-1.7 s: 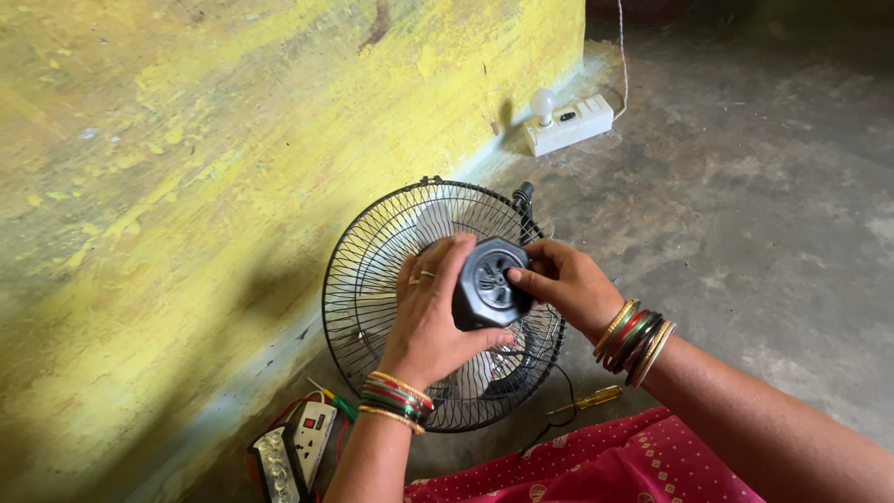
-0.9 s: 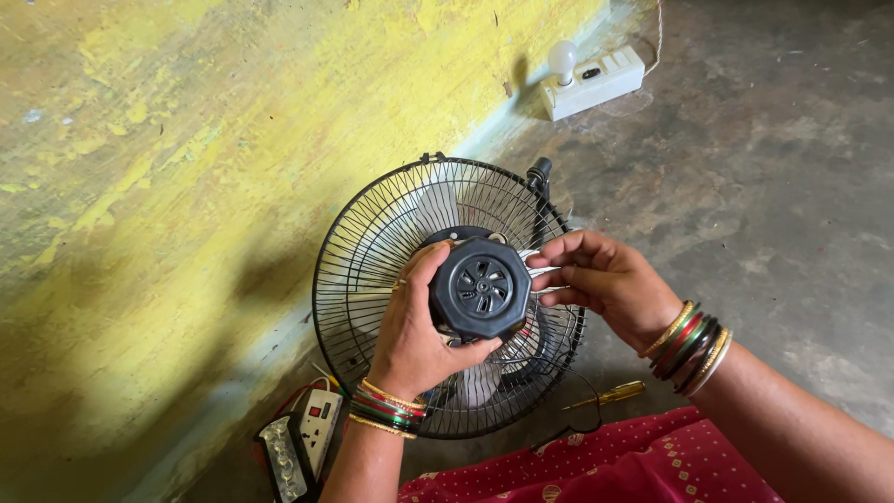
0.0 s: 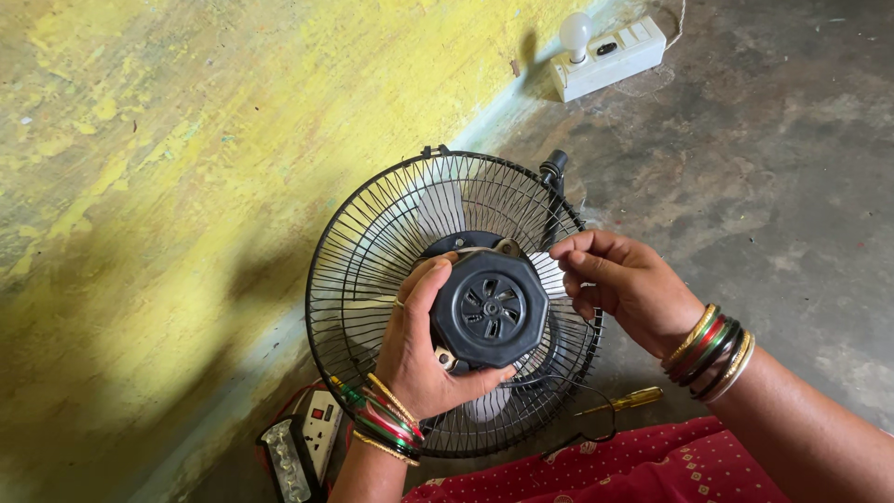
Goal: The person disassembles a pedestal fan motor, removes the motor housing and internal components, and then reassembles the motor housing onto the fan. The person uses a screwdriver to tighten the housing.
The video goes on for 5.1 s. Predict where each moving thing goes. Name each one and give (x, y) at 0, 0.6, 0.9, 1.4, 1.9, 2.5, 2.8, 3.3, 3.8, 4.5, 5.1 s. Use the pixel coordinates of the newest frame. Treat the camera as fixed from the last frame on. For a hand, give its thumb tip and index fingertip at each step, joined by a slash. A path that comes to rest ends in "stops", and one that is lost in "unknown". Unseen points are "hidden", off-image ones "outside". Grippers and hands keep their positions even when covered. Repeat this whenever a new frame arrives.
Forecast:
black octagonal motor cover: (489, 307) (545, 321) (551, 273) (547, 273) (559, 298) (562, 299) (562, 297) (574, 294) (580, 290) (555, 285) (526, 271)
white cylindrical capacitor: hidden hidden (488, 280) (488, 280) (519, 233) (480, 233) (499, 226) (517, 242) (529, 246) hidden hidden
left hand: (507, 369)/(441, 263) (548, 373)/(518, 286) (601, 320)/(609, 272) (604, 374)/(614, 313) (519, 252)/(542, 230) (492, 258)/(478, 226) (511, 246)/(508, 212) (500, 262)/(528, 234) (506, 259)/(534, 240) (465, 275)/(465, 264) (458, 288)/(450, 261)
right hand: (581, 254)/(560, 258) (585, 316)/(551, 252) (658, 262)/(596, 265) (632, 280)/(586, 273) (626, 287)/(582, 288) (630, 289)/(586, 290) (631, 290)/(590, 293) (648, 284)/(596, 283) (654, 282)/(599, 282) (622, 270)/(583, 270) (567, 279)/(563, 251)

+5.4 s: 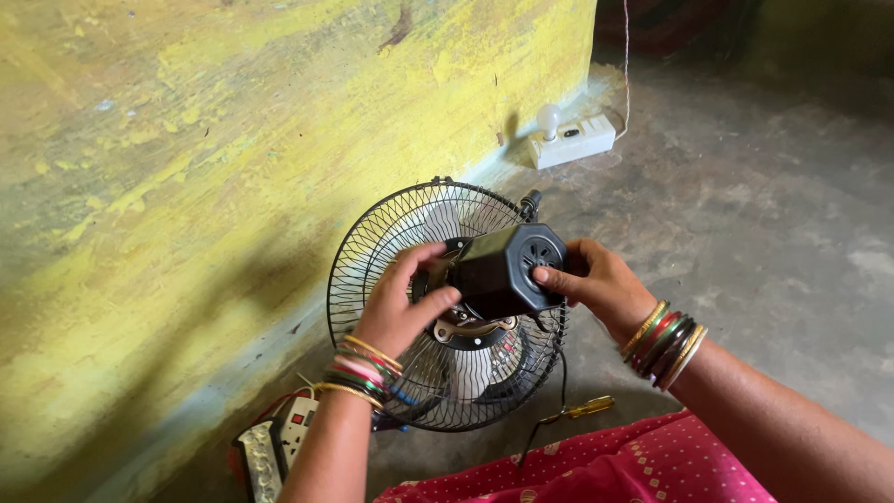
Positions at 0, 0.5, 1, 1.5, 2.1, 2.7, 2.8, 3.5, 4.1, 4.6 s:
black octagonal motor cover: (510, 271) (498, 282) (497, 280) (494, 280) (492, 284) (493, 284) (489, 279) (513, 283) (478, 278) (500, 283)
left hand: (459, 304)/(443, 248) (480, 354)/(432, 242) (451, 333)/(436, 260) (457, 335)/(439, 261) (449, 328)/(437, 270) (450, 321)/(430, 282) (450, 319)/(430, 285) (449, 321)/(427, 291) (453, 325)/(426, 287) (504, 371)/(445, 270)
right hand: (537, 277)/(549, 261) (527, 277)/(538, 274) (532, 272)/(538, 272) (508, 345)/(532, 230) (507, 331)/(541, 238) (507, 327)/(544, 238) (501, 326)/(537, 227) (525, 335)/(570, 240) (482, 327)/(521, 225) (519, 348)/(545, 229)

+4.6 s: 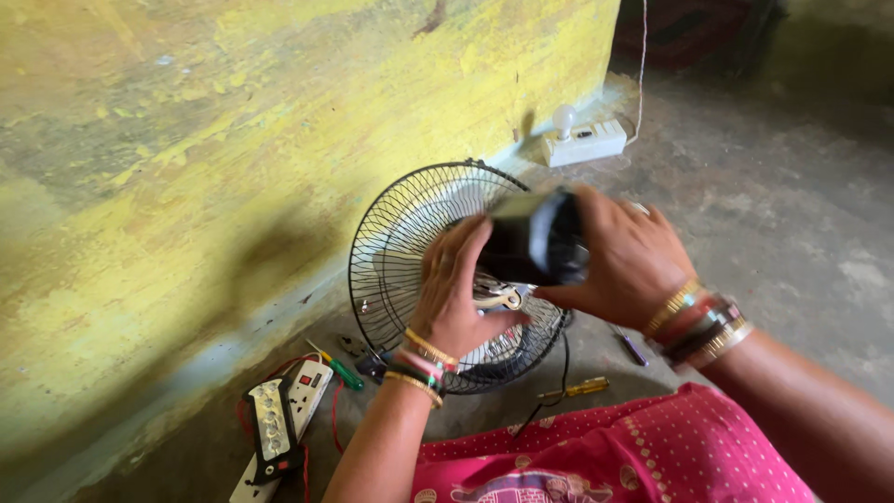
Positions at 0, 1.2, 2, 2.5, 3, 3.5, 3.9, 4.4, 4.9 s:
black octagonal motor cover: (531, 239) (426, 244) (427, 247) (428, 243) (445, 234) (458, 220) (503, 251) (513, 257) (538, 268)
white cylindrical capacitor: hidden (508, 247) (515, 248) (505, 248) (517, 249) (530, 274) (542, 271) hidden hidden
left hand: (526, 323)/(484, 222) (469, 276)/(380, 230) (473, 276)/(382, 231) (475, 275)/(389, 223) (488, 270)/(406, 213) (504, 258)/(415, 201) (526, 300)/(465, 215) (522, 300)/(481, 216) (535, 302)/(511, 221)
right hand: (543, 299)/(575, 193) (521, 252)/(515, 227) (529, 251)/(521, 232) (522, 245)/(518, 234) (530, 254)/(523, 241) (554, 269)/(546, 289) (549, 260)/(542, 273) (548, 261)/(534, 275) (565, 258)/(548, 268)

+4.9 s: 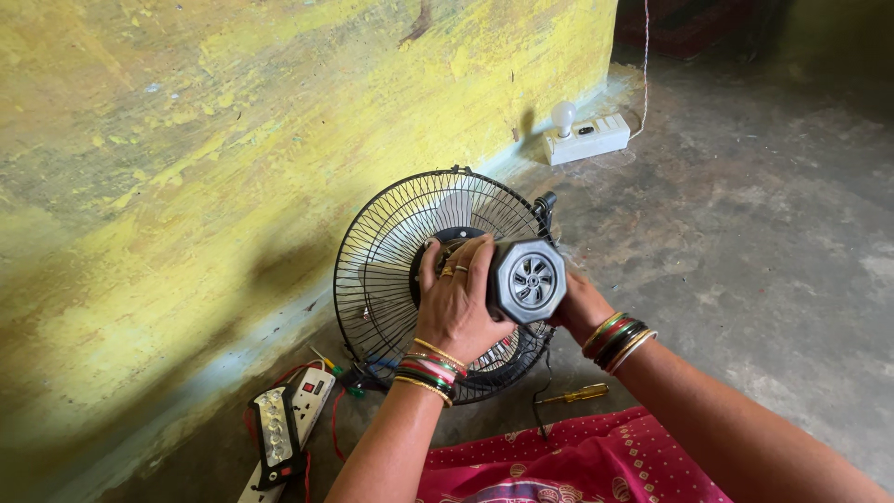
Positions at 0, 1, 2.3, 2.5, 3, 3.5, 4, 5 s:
black octagonal motor cover: (524, 281) (497, 269) (482, 263) (480, 265) (460, 271) (454, 269) (439, 275) (473, 279)
black wire-cage fan: (447, 285) (435, 286) (434, 284) (437, 284) (431, 291) (424, 288) (416, 294) (420, 253)
left hand: (519, 318)/(488, 238) (450, 321)/(421, 267) (452, 326)/(423, 259) (456, 330)/(428, 261) (462, 336)/(416, 245) (462, 324)/(418, 240) (373, 253)/(326, 210) (372, 232)/(340, 220)
right hand: (555, 266)/(539, 276) (516, 270)/(523, 227) (491, 249)/(516, 227) (487, 258)/(521, 233) (456, 264)/(505, 247) (439, 308)/(459, 221) (428, 311)/(453, 229) (459, 266)/(474, 238)

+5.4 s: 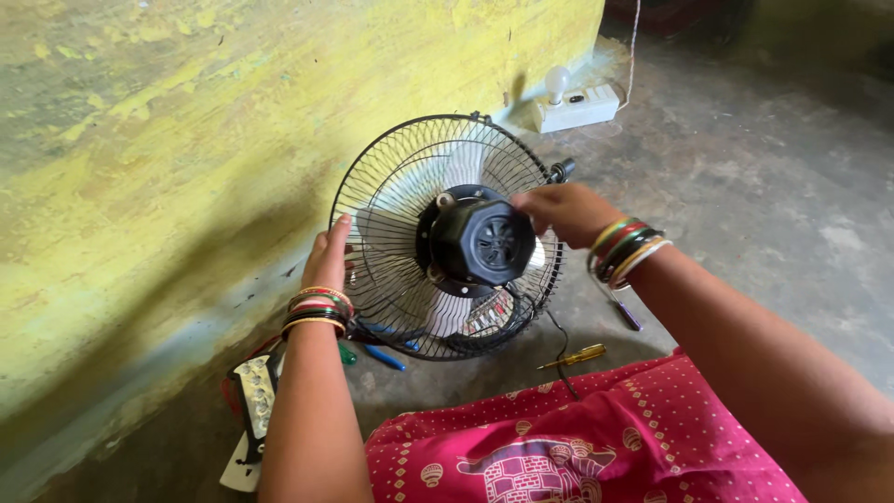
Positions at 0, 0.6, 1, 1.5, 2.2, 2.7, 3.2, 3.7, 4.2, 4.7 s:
black octagonal motor cover: (483, 242) (495, 258) stops
black wire-cage fan: (447, 238) (449, 229) (458, 228) (462, 226) (456, 227) (453, 227) stops
left hand: (345, 217)/(345, 238) (503, 308)/(501, 208) (511, 289)/(505, 201) (511, 288)/(505, 201) (509, 289)/(501, 203) stops
right hand: (522, 199)/(525, 217) (591, 250)/(594, 231) (577, 255)/(574, 241) (581, 235)/(559, 231) (525, 255)/(526, 240) (524, 252)/(523, 242) (520, 243)/(521, 242) (516, 245)/(517, 241) (520, 243)/(516, 241) (519, 253)/(522, 239)

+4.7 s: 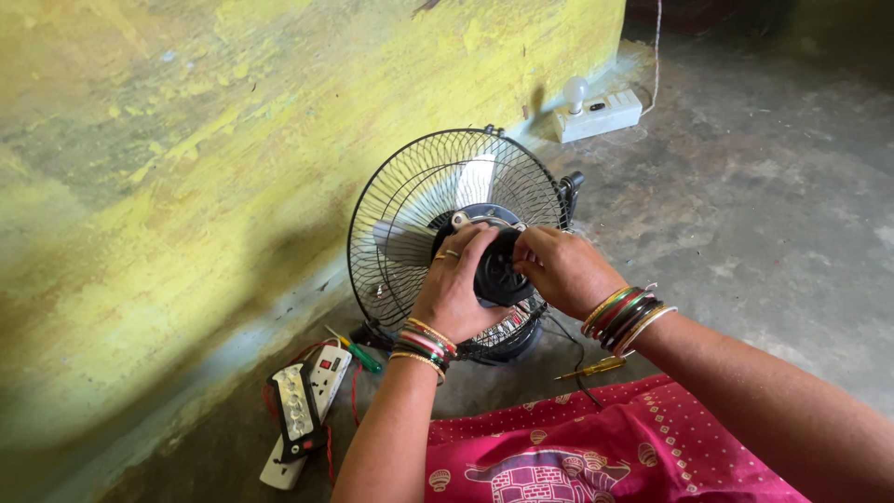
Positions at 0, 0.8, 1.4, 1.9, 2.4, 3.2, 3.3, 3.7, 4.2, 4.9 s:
black octagonal motor cover: (501, 267) (548, 275) (572, 302) (542, 317) (537, 312) (531, 317) (525, 340) stops
white cylindrical capacitor: hidden hidden (526, 263) (520, 264) (523, 261) (512, 260) (501, 270) (498, 282) (507, 273) (508, 275)
left hand: (509, 302)/(495, 226) (547, 325)/(532, 253) (587, 365)/(624, 350) (545, 371)/(570, 353) (542, 361)/(565, 344) (534, 361)/(519, 299) (512, 314)/(482, 262) (512, 301)/(487, 262) (508, 308)/(494, 278) (504, 294)/(490, 278)
right hand: (521, 267)/(523, 253) (587, 252)/(576, 267) (596, 263)/(584, 293) (533, 272)/(518, 250) (541, 266)/(547, 243) (531, 268)/(541, 257) (528, 270)/(525, 255) (537, 276)/(524, 264) (509, 285)/(529, 269) (527, 296)/(510, 249)

